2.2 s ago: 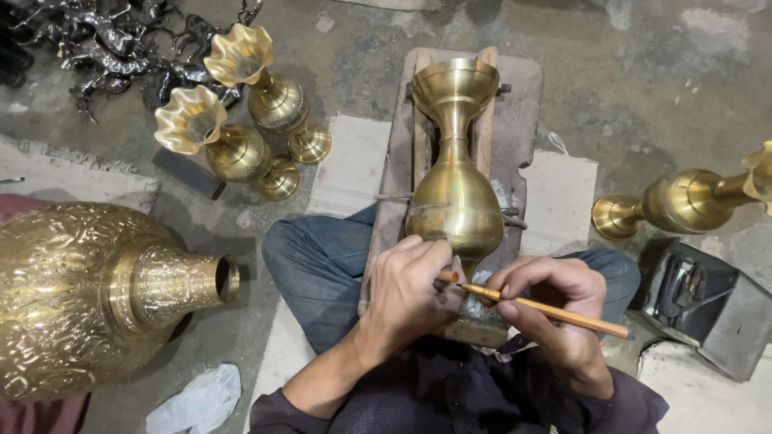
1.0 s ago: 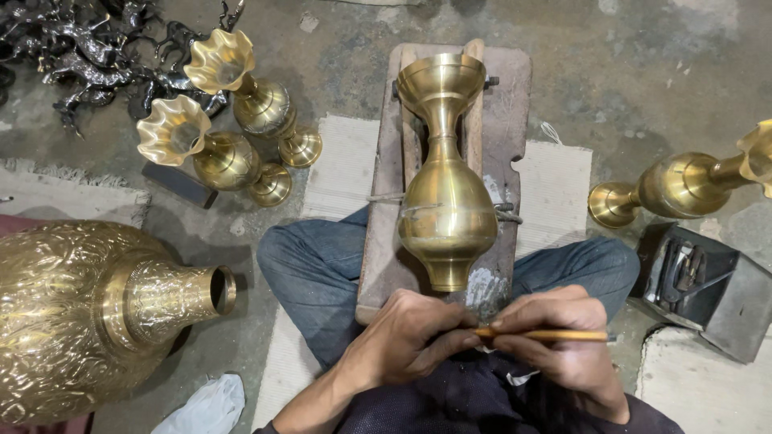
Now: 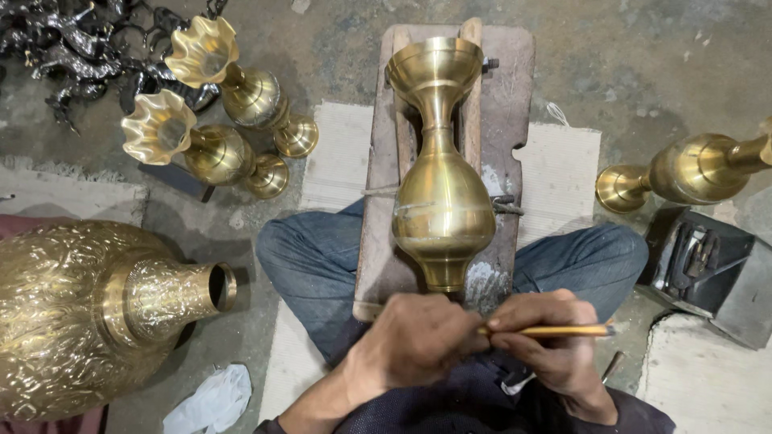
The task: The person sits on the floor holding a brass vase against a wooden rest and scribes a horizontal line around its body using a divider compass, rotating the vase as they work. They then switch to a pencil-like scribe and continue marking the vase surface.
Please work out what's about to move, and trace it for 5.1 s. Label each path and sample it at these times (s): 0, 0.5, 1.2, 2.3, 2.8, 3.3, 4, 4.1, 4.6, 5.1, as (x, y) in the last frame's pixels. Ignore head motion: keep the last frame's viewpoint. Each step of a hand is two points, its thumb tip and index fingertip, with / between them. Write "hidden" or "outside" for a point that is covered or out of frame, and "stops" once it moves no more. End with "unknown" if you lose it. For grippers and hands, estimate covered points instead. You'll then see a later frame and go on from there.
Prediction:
orange pencil-like scribe: (545, 330) hidden hidden (608, 206) (551, 184) (540, 186) (544, 205) stops
left hand: (489, 343)/(471, 331) (477, 329)/(468, 319) (471, 313)/(455, 307) (459, 265)/(376, 209) (465, 271)/(389, 195) (446, 267)/(403, 205) (442, 269)/(397, 200) (446, 268)/(387, 197) (463, 265)/(398, 180) (438, 267)/(378, 192)
right hand: (495, 335)/(494, 324) (494, 359)/(489, 336) (488, 327)/(482, 308) (625, 232)/(627, 217) (554, 187)/(558, 170) (534, 193)/(539, 179) (642, 281)/(651, 281) (619, 309)/(636, 312) (606, 310)/(613, 310) (623, 320)/(633, 316)

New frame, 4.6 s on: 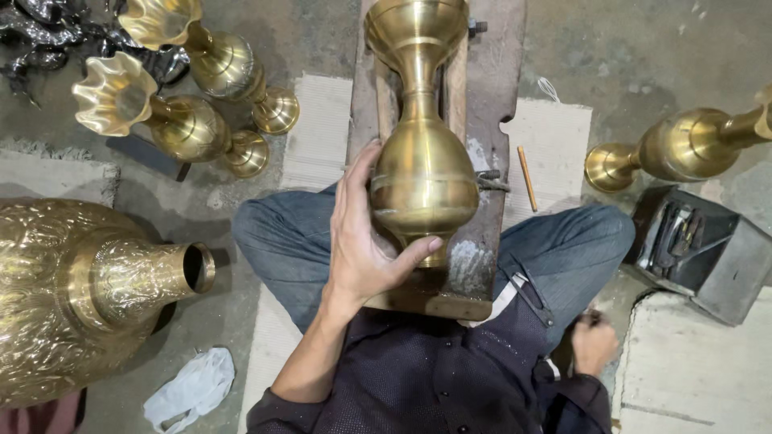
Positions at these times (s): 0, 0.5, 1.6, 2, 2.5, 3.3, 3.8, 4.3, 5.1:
plain brass vase: (422, 147) (425, 152) (419, 153) (418, 148) (411, 154) (418, 156) (419, 157) (418, 155) (406, 153)
black metal divider compass: (531, 293) (531, 293) (540, 302) (592, 305) (534, 284) (505, 284) (500, 288) (482, 282) (482, 271)
left hand: (439, 242)/(369, 149) (411, 243)/(348, 162) (437, 239)/(380, 151) (461, 239)/(403, 151) (453, 242)/(403, 158) (457, 245)/(409, 156) (455, 242)/(407, 156) stops
right hand: (586, 291)/(594, 291) (603, 301)/(613, 297) (536, 300)/(544, 290) (593, 306)/(597, 297) (565, 288)/(575, 281) (514, 290)/(538, 266) (506, 293)/(531, 272) (499, 297)/(498, 265) (510, 302)/(512, 261)

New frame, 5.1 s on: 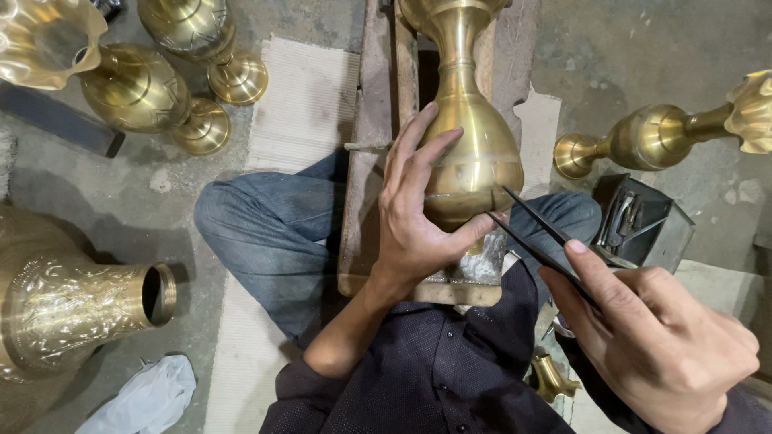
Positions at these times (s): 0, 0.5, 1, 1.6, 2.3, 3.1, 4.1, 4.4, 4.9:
black metal divider compass: (557, 250) (549, 249) (502, 283) (512, 275) (559, 252) (563, 256) (555, 247) (552, 247) (544, 252)
left hand: (496, 219)/(455, 132) (488, 221)/(444, 135) (388, 248)/(458, 232) (404, 200)/(464, 227) (484, 209)/(462, 141) (493, 213)/(469, 143) (494, 213)/(470, 142) (493, 214)/(470, 144) (487, 213)/(462, 145)
right hand: (562, 278)/(580, 239) (554, 282)/(571, 244) (519, 285)/(537, 272) (513, 273)/(530, 261) (542, 261)/(580, 235) (553, 265)/(583, 237) (551, 272)/(578, 243) (551, 271)/(578, 244) (542, 277)/(564, 249)

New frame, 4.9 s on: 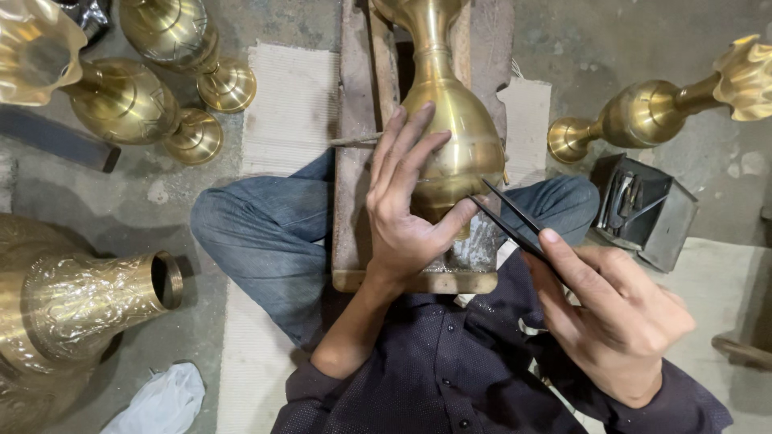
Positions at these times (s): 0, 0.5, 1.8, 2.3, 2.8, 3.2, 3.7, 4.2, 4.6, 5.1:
black metal divider compass: (531, 235) (517, 234) (527, 238) (526, 237) (528, 233) (526, 225) (588, 214) (537, 171) (551, 156) (556, 216)
left hand: (475, 200)/(443, 134) (478, 201)/(437, 134) (478, 202)/(443, 136) (480, 202)/(444, 135) (477, 201)/(444, 135) (475, 200)/(444, 135) (497, 209)/(418, 122) (475, 192)/(391, 117) (436, 193)/(379, 128) (478, 205)/(409, 118)
right hand: (531, 261)/(549, 231) (527, 258)/(541, 233) (530, 262)/(546, 231) (529, 260)/(546, 231) (532, 257)/(546, 223) (539, 257)/(542, 214) (590, 243)/(623, 205) (526, 189)/(520, 168) (544, 188)/(532, 165) (538, 235)/(571, 193)

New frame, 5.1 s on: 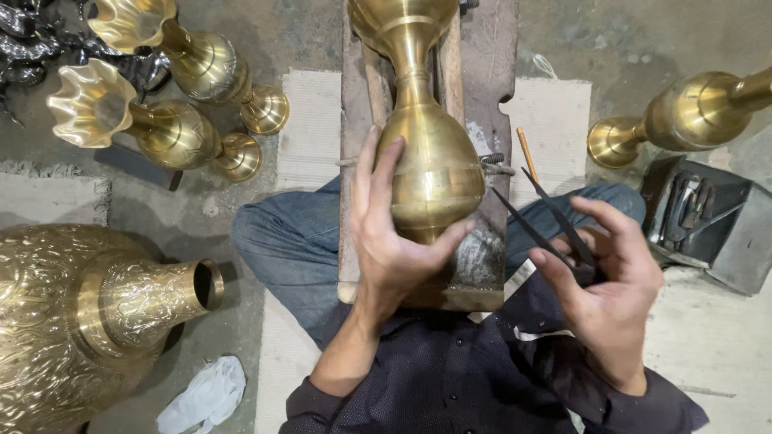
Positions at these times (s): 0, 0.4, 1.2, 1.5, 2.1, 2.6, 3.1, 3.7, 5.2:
plain brass vase: (422, 133) (421, 136) (424, 142) (422, 145) (422, 146) (422, 147) (422, 151) (423, 154) (417, 150)
black metal divider compass: (557, 235) (545, 252) (523, 270) (525, 274) (535, 259) (521, 273) (507, 274) (495, 265) (500, 258)
left hand: (469, 224)/(389, 142) (443, 224)/(375, 155) (463, 226)/(393, 157) (471, 223)/(399, 154) (477, 224)/(402, 157) (470, 224)/(399, 159) (462, 229)/(396, 164) stops
right hand: (537, 255)/(575, 210) (529, 267)/(556, 234) (511, 279)/(533, 247) (509, 282)/(535, 250) (556, 266)/(561, 244) (511, 282)/(535, 248) (498, 282)/(520, 259) (499, 280)/(513, 257) (501, 282)/(502, 235)

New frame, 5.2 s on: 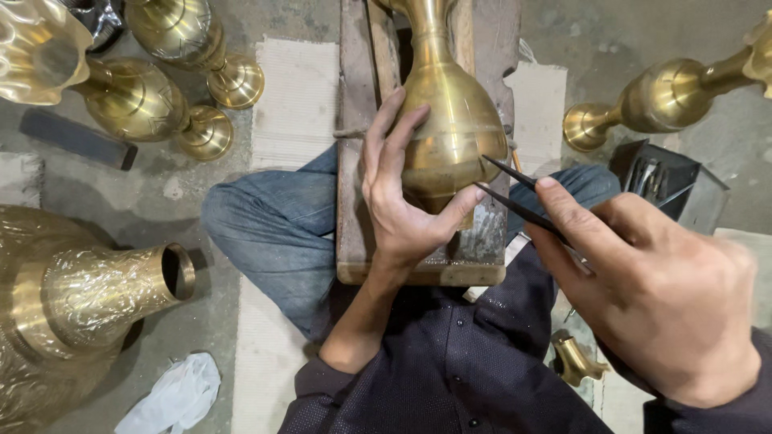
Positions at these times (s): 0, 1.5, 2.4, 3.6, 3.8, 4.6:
plain brass vase: (443, 99) (449, 84) (448, 78) (438, 83) stops
black metal divider compass: (537, 207) (577, 174) (569, 169) (504, 150) stops
left hand: (482, 189)/(419, 114) (504, 160)/(445, 87) (509, 156)/(442, 85) (496, 195)/(390, 99) (497, 195)/(395, 101) (496, 195)/(399, 101)
right hand: (535, 234)/(541, 182) (576, 199)/(585, 136) (576, 196)/(583, 130) (567, 172)/(538, 137) (569, 176)/(541, 140) (559, 187)/(536, 142)

